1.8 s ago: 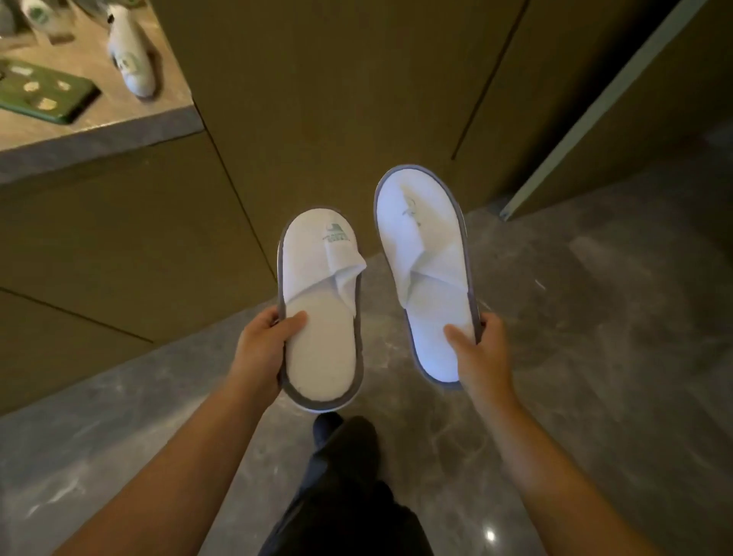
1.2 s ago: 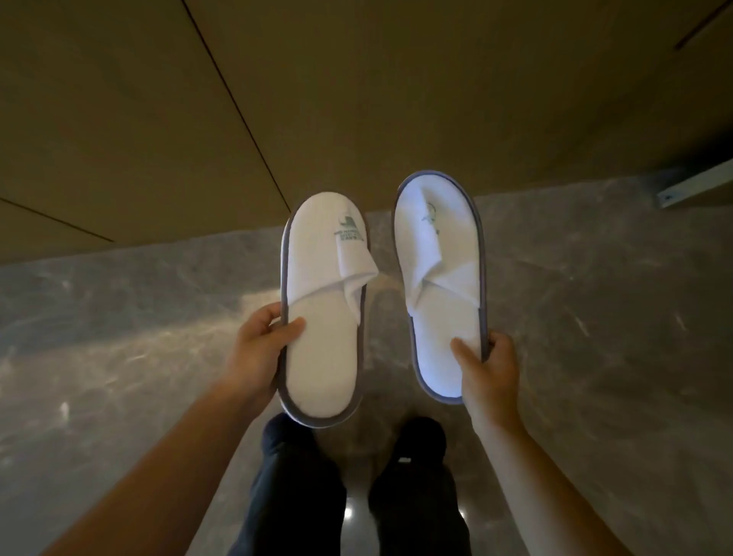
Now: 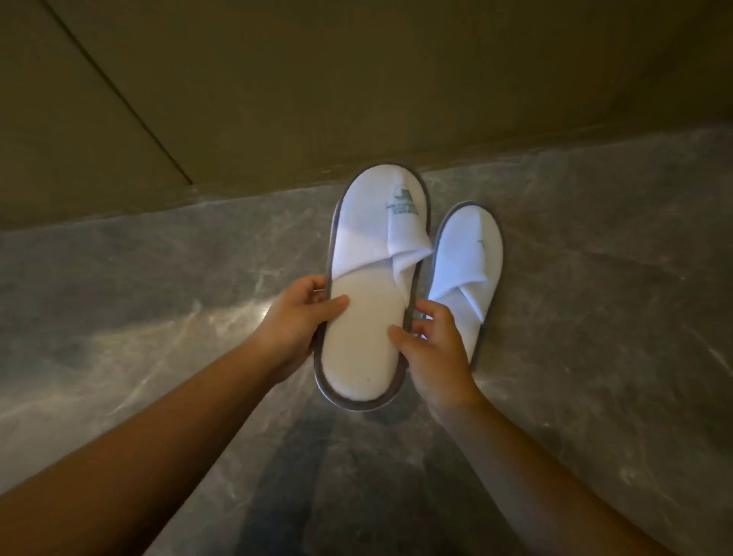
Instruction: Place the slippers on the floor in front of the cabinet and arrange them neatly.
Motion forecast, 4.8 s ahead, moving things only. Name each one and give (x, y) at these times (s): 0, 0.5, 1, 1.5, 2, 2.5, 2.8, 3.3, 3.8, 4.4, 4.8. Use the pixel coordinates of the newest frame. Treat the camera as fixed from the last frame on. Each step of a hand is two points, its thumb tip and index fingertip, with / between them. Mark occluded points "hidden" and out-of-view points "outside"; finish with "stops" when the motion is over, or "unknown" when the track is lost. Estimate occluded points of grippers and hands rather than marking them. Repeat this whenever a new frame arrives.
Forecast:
white slipper with green logo: (372, 284) (251, 316) (245, 315) (230, 294) (230, 294) (231, 293) (230, 293) (229, 292) (229, 293) (219, 304) (219, 304)
white slipper with green logo: (463, 284) (463, 284) (463, 284) (463, 284) (457, 288) (449, 285) (337, 283) (324, 275) (322, 273) (257, 293) (257, 293)
left hand: (347, 297)/(348, 287) (250, 363)/(233, 318) (259, 416)/(249, 338) (262, 389)/(243, 311) (276, 376)/(257, 312) (274, 377)/(260, 313) (273, 377)/(260, 312) (273, 375)/(261, 313) (272, 376)/(261, 313) (234, 366)/(220, 312) unknown
right hand: (383, 320)/(400, 297) (263, 342)/(277, 319) (293, 396)/(308, 322) (292, 396)/(308, 321) (382, 347)/(427, 302) (401, 351)/(449, 316) (332, 366)/(363, 305) (318, 356)/(354, 300) (319, 352)/(358, 297) (317, 338)/(333, 306) unknown

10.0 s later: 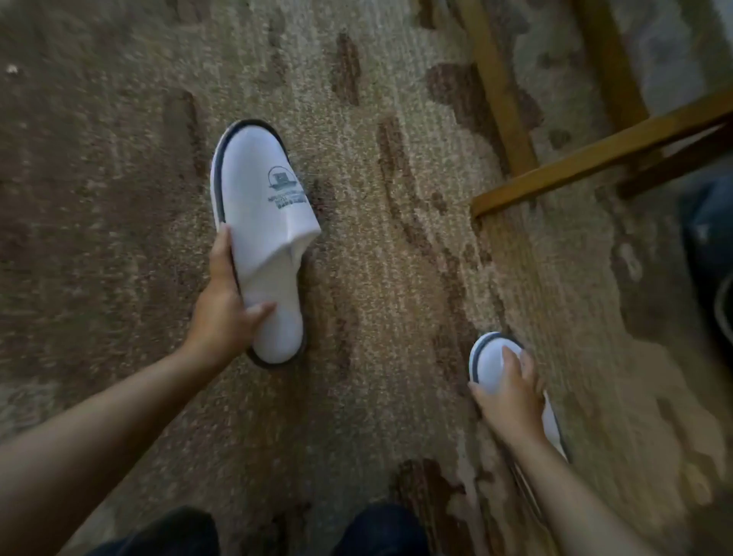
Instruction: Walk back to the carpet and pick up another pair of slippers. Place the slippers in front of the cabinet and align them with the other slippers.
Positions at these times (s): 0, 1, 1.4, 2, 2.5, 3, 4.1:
white slipper with green logo: (263, 241) (397, 314) (369, 249) hidden hidden hidden hidden
white slipper with green logo: (521, 415) (495, 440) (466, 372) hidden hidden hidden hidden
left hand: (274, 299)/(222, 218) (374, 338)/(368, 299) (345, 290)/(324, 254) unknown
right hand: (468, 380)/(504, 347) (470, 398)/(523, 377) (479, 340)/(510, 334) unknown

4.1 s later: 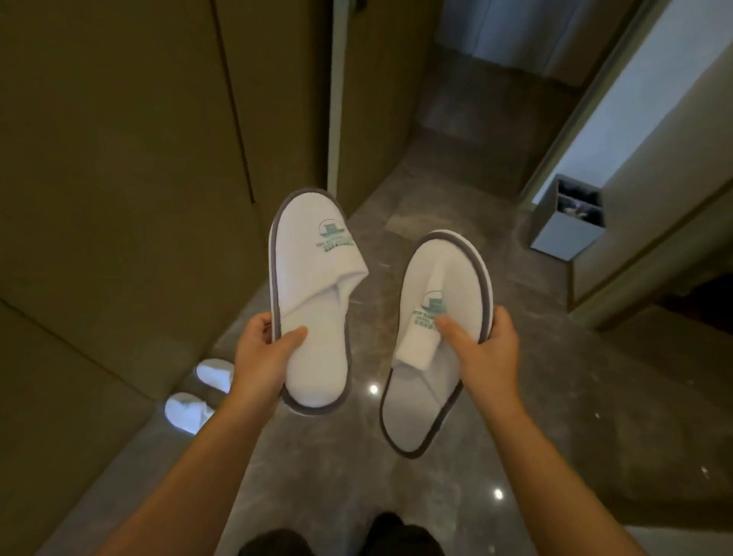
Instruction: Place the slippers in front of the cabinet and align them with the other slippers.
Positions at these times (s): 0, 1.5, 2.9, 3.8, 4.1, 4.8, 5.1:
white slipper with green logo: (314, 300) (263, 322) (265, 345) (258, 347) stops
white slipper with green logo: (435, 342) (296, 312) stops
left hand: (303, 326)/(291, 315) (267, 325)/(263, 325) (262, 376)/(234, 370) (266, 380)/(239, 373) (267, 379)/(239, 374) (267, 376)/(239, 373) (276, 356)/(254, 346)
right hand: (436, 314)/(465, 308) (293, 300)/(298, 295) (267, 356)/(266, 335) (266, 368)/(260, 345) (266, 367)/(260, 344) (265, 366)/(259, 341) (287, 342)/(288, 320)

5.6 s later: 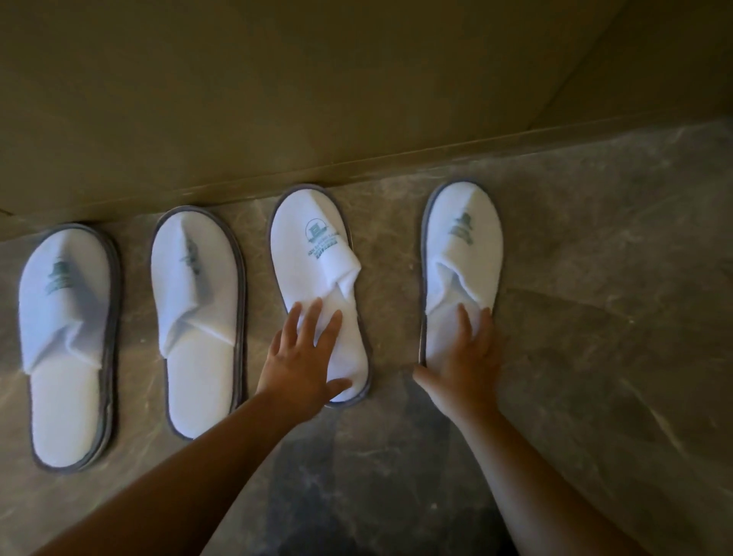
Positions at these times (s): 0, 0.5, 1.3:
white slipper with green logo: (460, 287) (435, 277) (420, 272)
right hand: (407, 362)/(459, 301) (410, 344)/(453, 289) (398, 341)/(438, 284)

